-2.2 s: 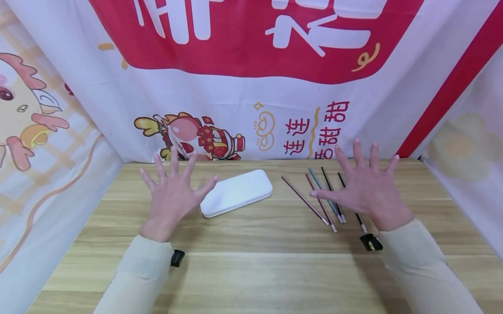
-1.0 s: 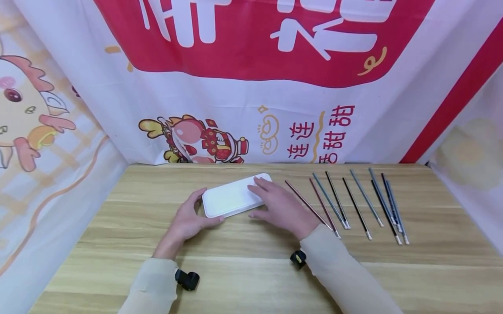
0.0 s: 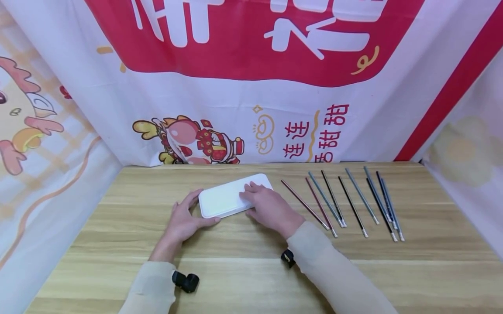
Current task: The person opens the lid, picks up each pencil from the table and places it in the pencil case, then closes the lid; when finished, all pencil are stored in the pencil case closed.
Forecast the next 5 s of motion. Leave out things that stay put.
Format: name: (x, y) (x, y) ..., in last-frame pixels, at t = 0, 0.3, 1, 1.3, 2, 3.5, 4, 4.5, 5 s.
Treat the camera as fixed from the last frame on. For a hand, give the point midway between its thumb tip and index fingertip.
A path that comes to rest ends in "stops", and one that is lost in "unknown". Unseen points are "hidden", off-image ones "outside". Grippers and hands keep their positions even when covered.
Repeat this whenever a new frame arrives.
white hinged pencil case: (235, 196) (236, 196) (236, 195) (236, 195) (234, 195) (233, 187) stops
right hand: (239, 203) (235, 199) (231, 203) (230, 205) (243, 197) (253, 156) (254, 151) (263, 164) (322, 199)

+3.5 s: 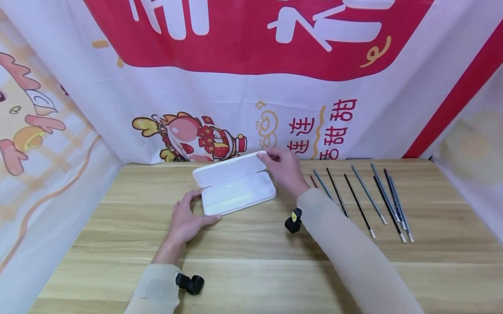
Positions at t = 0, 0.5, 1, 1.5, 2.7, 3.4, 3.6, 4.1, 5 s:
right hand: (256, 154) (257, 148) (266, 162) (328, 199) (399, 217) (397, 225) stops

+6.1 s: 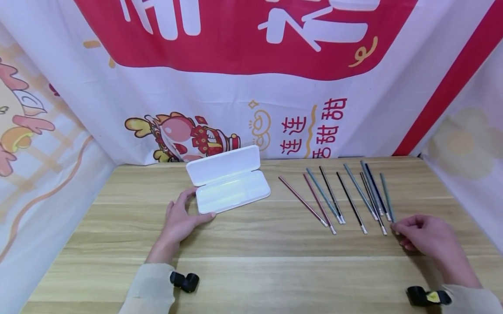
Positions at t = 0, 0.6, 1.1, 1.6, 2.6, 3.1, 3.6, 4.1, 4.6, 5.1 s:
teal pencil: (388, 202) (397, 197) (388, 181) (338, 176) (244, 178) (232, 186) (234, 190) (229, 193) (228, 193) hidden
right hand: (391, 227) (402, 217) (392, 208) (347, 196) (274, 179) (259, 179) (255, 178) (252, 182) stops

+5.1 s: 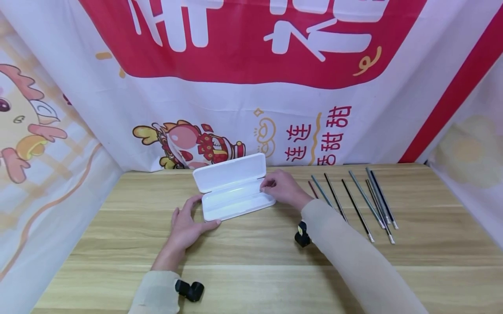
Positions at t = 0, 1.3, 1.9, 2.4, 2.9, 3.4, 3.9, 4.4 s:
right hand: (258, 189) (377, 205) (395, 215) (397, 216) (397, 217) (391, 215) (390, 219) (393, 219)

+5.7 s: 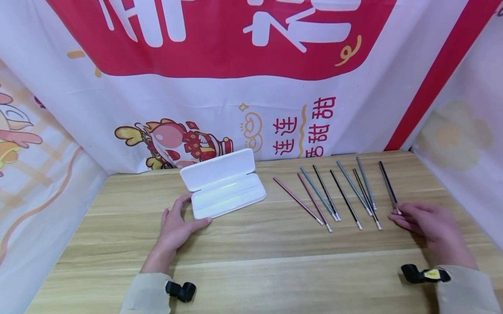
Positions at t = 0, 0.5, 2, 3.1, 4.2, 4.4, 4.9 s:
dark blue pencil: (389, 186) (387, 183) (322, 182) (261, 188) (229, 190) (228, 191) (223, 195)
right hand: (392, 204) (397, 198) (338, 199) (283, 196) (253, 178) (251, 178) (248, 182)

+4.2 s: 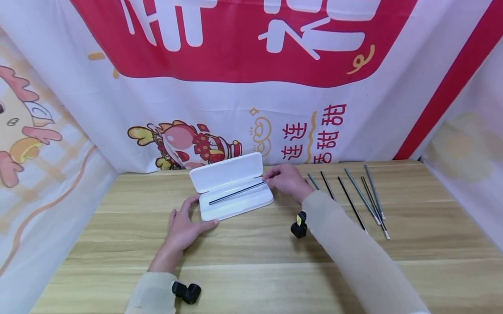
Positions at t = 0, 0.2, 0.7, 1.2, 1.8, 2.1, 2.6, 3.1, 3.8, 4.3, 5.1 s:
right hand: (261, 181) (260, 181) (256, 186) (254, 187) (248, 187) (250, 184) (274, 179) (307, 185) (344, 198) (369, 205) (380, 210)

